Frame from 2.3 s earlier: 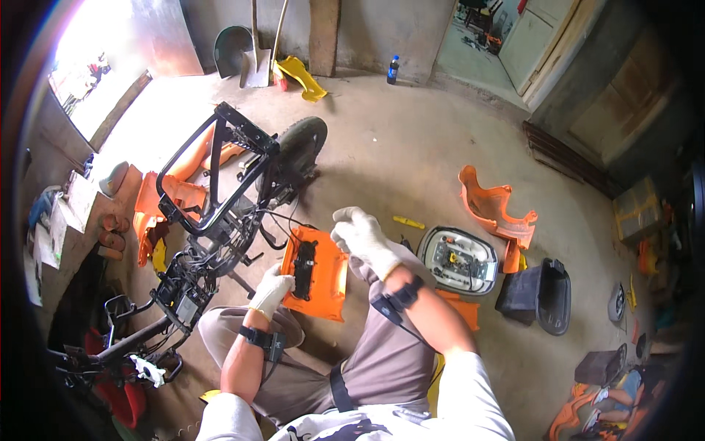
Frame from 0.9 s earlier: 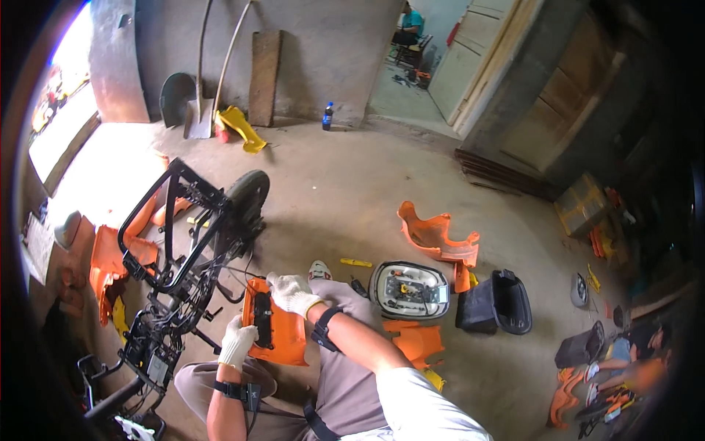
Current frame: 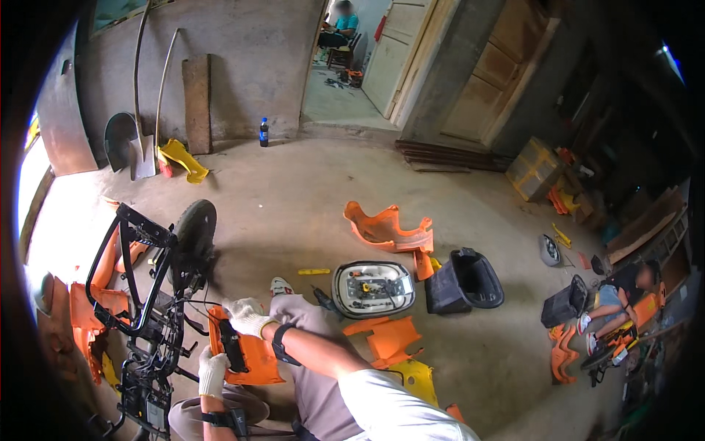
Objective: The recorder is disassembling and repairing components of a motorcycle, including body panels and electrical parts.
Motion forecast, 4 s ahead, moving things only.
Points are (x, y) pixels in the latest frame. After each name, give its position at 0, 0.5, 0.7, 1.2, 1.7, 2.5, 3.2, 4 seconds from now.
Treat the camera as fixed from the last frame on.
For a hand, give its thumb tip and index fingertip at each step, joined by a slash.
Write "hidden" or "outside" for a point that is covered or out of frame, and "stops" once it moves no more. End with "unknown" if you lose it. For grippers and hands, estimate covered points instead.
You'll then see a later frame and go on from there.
right hand: (231, 315)/(227, 309) (233, 315)/(230, 310) (231, 317)/(232, 312) (237, 309)/(234, 305) (237, 310)/(238, 307) (232, 314)/(234, 313) (219, 313)/(226, 313) (224, 323)/(220, 326)

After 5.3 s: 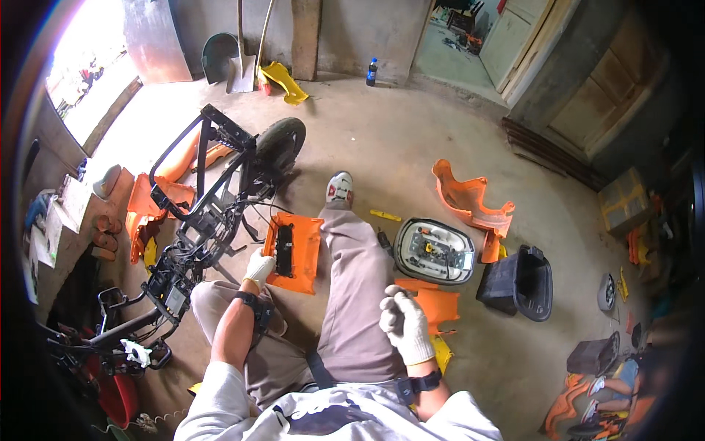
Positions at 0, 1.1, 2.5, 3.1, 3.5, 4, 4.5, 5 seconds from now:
orange plastic body panel with cutout: (297, 254) (290, 247) (277, 251) (281, 251) (278, 251) (283, 250) (289, 246) (289, 246)
black light assembly: (284, 250) (278, 244) (266, 244) (270, 244) (268, 242) (274, 246) (279, 243) (287, 264)
left hand: (273, 260)/(275, 254) (267, 261)/(255, 253) (264, 257)/(254, 249) (269, 262)/(261, 248) (269, 257)/(260, 246) (274, 267)/(271, 265) (269, 265)/(271, 258) (279, 257)/(283, 243)
right hand: (402, 294)/(393, 292) (381, 287)/(373, 286) (381, 288)/(372, 286) (379, 288)/(371, 285) (376, 288)/(367, 285) (372, 284)/(364, 281) (375, 285)/(368, 273) (373, 284)/(368, 273)

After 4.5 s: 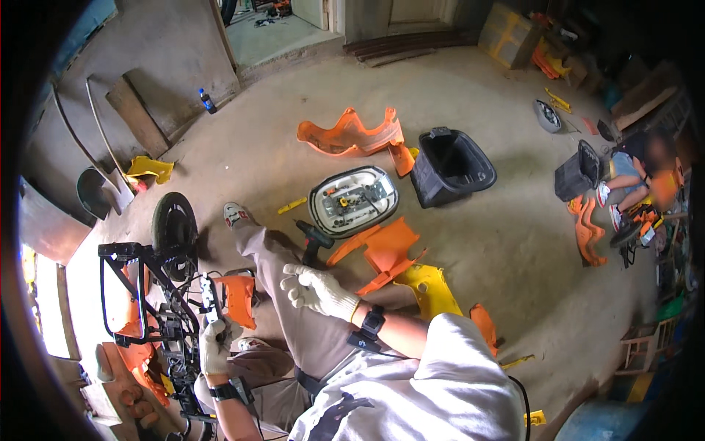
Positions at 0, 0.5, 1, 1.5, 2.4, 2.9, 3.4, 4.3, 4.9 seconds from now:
black light assembly: (211, 303) (227, 315) (249, 324) (241, 327) (244, 339) (241, 352) (233, 346) (216, 356) (216, 348)
left hand: (219, 325)/(217, 318) (216, 315)/(214, 301) (233, 312)/(240, 310) (227, 322)/(234, 319) (227, 321)/(228, 327) (226, 341)/(224, 342) (214, 335)/(211, 335) (181, 348)/(187, 331) (181, 341)/(194, 324)
right hand: (299, 277)/(288, 272) (296, 278)/(286, 272) (292, 277)/(283, 280) (295, 271)/(283, 274) (348, 261)/(342, 266) (356, 225)/(354, 222) (363, 259)/(362, 261) (278, 306)/(267, 313) (275, 304)/(266, 311)

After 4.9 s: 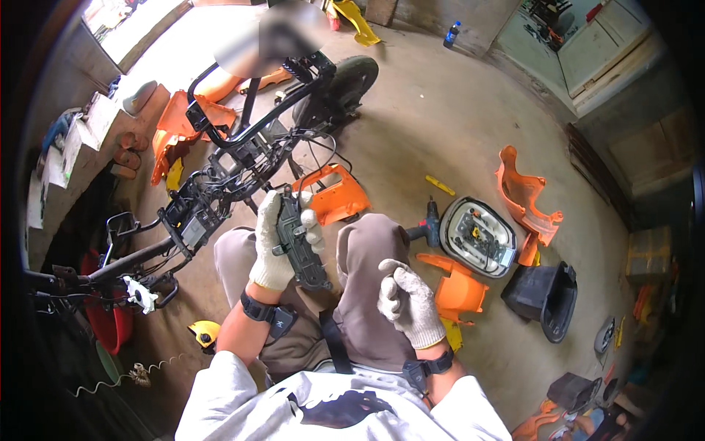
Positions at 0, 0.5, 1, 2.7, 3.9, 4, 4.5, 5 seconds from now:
black light assembly: (300, 243) (274, 247) (290, 230) (306, 232) (298, 233) stops
left hand: (267, 194)/(304, 198) (256, 201)/(281, 208) (276, 186)/(296, 195) (288, 192)/(312, 202) (281, 192)/(303, 208) (280, 192)/(301, 204) (286, 196)/(299, 201) (290, 197)/(303, 204)
right hand: (400, 272)/(385, 267) (453, 298)/(449, 297) (456, 270)/(454, 273) (474, 224)/(471, 229) (319, 216)/(320, 220) (320, 218)/(321, 223) (316, 232)/(319, 229) (316, 228)/(321, 232)

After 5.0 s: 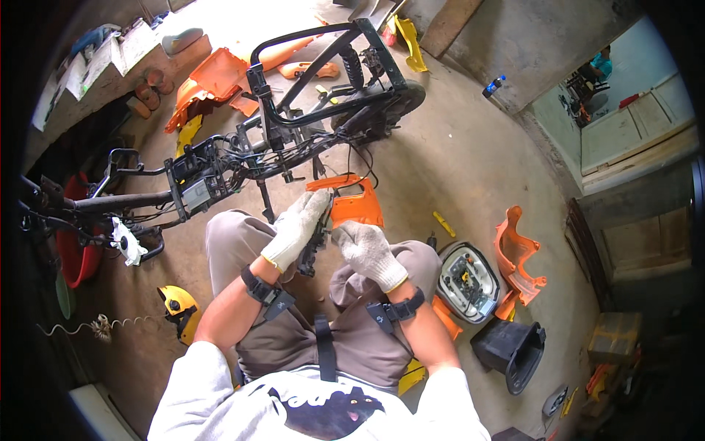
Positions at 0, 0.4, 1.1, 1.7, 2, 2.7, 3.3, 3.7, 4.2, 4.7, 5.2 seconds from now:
small metal hand tool: (329, 230) (324, 232) (320, 235) hidden hidden hidden hidden hidden hidden hidden (342, 250)
left hand: (320, 194)/(328, 205) (315, 188)/(325, 214) (318, 195)/(327, 219) (326, 199)/(326, 208) (322, 197)/(329, 213) (320, 197)/(325, 198) (325, 209)/(328, 204) (324, 206)/(328, 210) (330, 203)/(330, 212) (331, 212)/(338, 217) (312, 190)/(341, 213)
right hand: (336, 233)/(339, 237) (336, 232)/(339, 232) (328, 239)/(334, 237) (335, 243)/(328, 234) (340, 250)/(335, 241) (331, 234)/(329, 231) (335, 237)/(332, 256) (324, 244)/(322, 244) (333, 248)/(338, 247) (349, 263)/(339, 272) (351, 262)/(343, 260)

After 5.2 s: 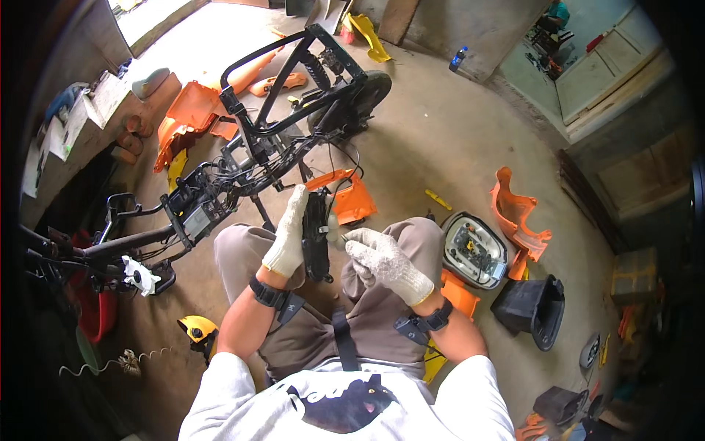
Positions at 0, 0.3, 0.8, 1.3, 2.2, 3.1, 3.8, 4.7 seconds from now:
black light assembly: (316, 235) (315, 235) (317, 236) (324, 237) (327, 236) (326, 242) stops
left hand: (300, 188)/(331, 204) (297, 185)/(327, 198) (301, 186)/(334, 203) (312, 194)/(328, 201) (324, 208)/(327, 202) (326, 207)/(334, 210) (324, 202)/(332, 215) (327, 210)/(335, 210)
right hand: (351, 247)/(343, 248) (350, 242)/(346, 244) (343, 234)/(344, 248) (339, 225)/(345, 240) (339, 230)/(342, 239) (344, 233)/(344, 246) (354, 257)/(357, 252) (339, 240)/(340, 261)

